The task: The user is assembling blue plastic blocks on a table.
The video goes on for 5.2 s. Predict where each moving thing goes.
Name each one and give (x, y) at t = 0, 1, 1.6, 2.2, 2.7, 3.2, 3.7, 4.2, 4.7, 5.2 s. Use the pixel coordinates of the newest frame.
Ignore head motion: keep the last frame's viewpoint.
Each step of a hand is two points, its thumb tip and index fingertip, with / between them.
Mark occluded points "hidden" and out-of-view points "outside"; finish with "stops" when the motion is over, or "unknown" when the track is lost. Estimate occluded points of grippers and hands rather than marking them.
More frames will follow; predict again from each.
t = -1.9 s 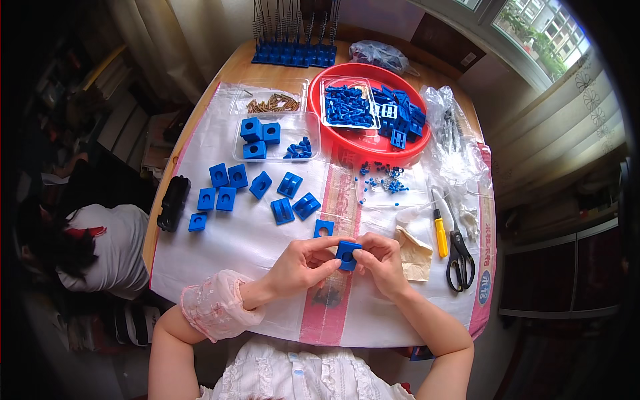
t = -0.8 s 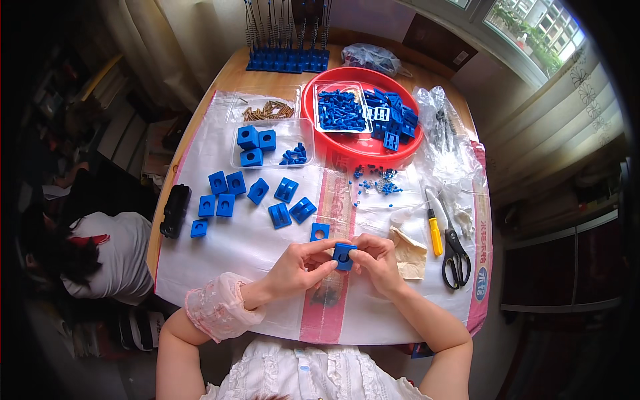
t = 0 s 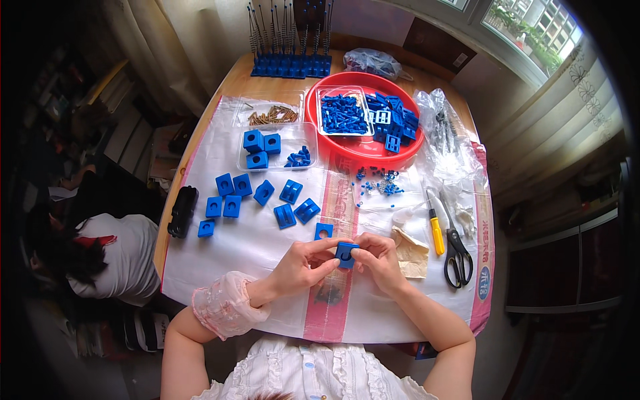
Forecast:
assembled blue block with round hole: (346, 255) (280, 218) (225, 235) (223, 227) stops
open blue block with ridged inside: (285, 216) (285, 216) (285, 216) (285, 216) (288, 217) (287, 232) stops
flat blue plate with round hole: (324, 233) (324, 233) (324, 233) (324, 233) (324, 233) (324, 233) (324, 233) (324, 236) (342, 246) (348, 250)
left hand: (336, 263)/(350, 241) (265, 226)/(273, 200) (224, 235)/(214, 223) (222, 233)/(212, 226) (287, 233)/(286, 209) (289, 246)/(291, 221) (307, 252)/(313, 224) (321, 250)/(322, 224) (339, 263)/(344, 233) (334, 245)/(348, 254)
right hand: (354, 251)/(351, 252) (371, 233)/(349, 238) (363, 237)/(347, 242) stops

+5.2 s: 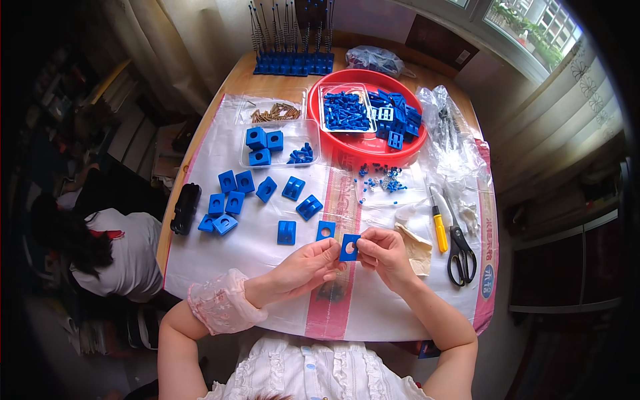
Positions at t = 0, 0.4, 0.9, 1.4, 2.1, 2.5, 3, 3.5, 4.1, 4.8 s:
flat blue plate with round hole: (350, 247) (356, 244) (348, 239) (345, 236) (345, 236) (342, 231) (342, 230) (345, 233) stops
small white glue bottle: (407, 215) (407, 215) (407, 215) (407, 215) (436, 208) (439, 215) (431, 214) (430, 214) (431, 216) (433, 218)
left hand: (336, 242)/(350, 251) (344, 237)/(361, 240) (339, 235)/(360, 236) (334, 228)/(357, 235) (333, 228)/(357, 232) (330, 226)/(355, 228) (330, 223)/(355, 226) (332, 226)/(357, 231) stops
right hand: (361, 240)/(358, 245) (367, 238)/(367, 244) (420, 228)/(415, 236) (435, 222)/(442, 204) (428, 215)/(433, 201) (449, 215)/(434, 209) (435, 213)/(429, 211) (432, 212)/(428, 214) (435, 214)/(430, 217) (437, 217)/(433, 218)

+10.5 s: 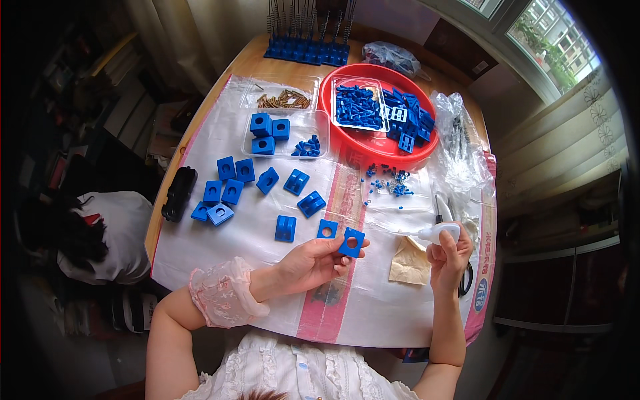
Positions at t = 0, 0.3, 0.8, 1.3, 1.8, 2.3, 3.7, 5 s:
left hand: (341, 234)/(364, 242) (341, 233)/(364, 242) (341, 235)/(363, 241) (341, 232)/(364, 242) (341, 232)/(364, 242) (338, 229)/(363, 238) (335, 228)/(352, 232) (336, 228)/(352, 233)

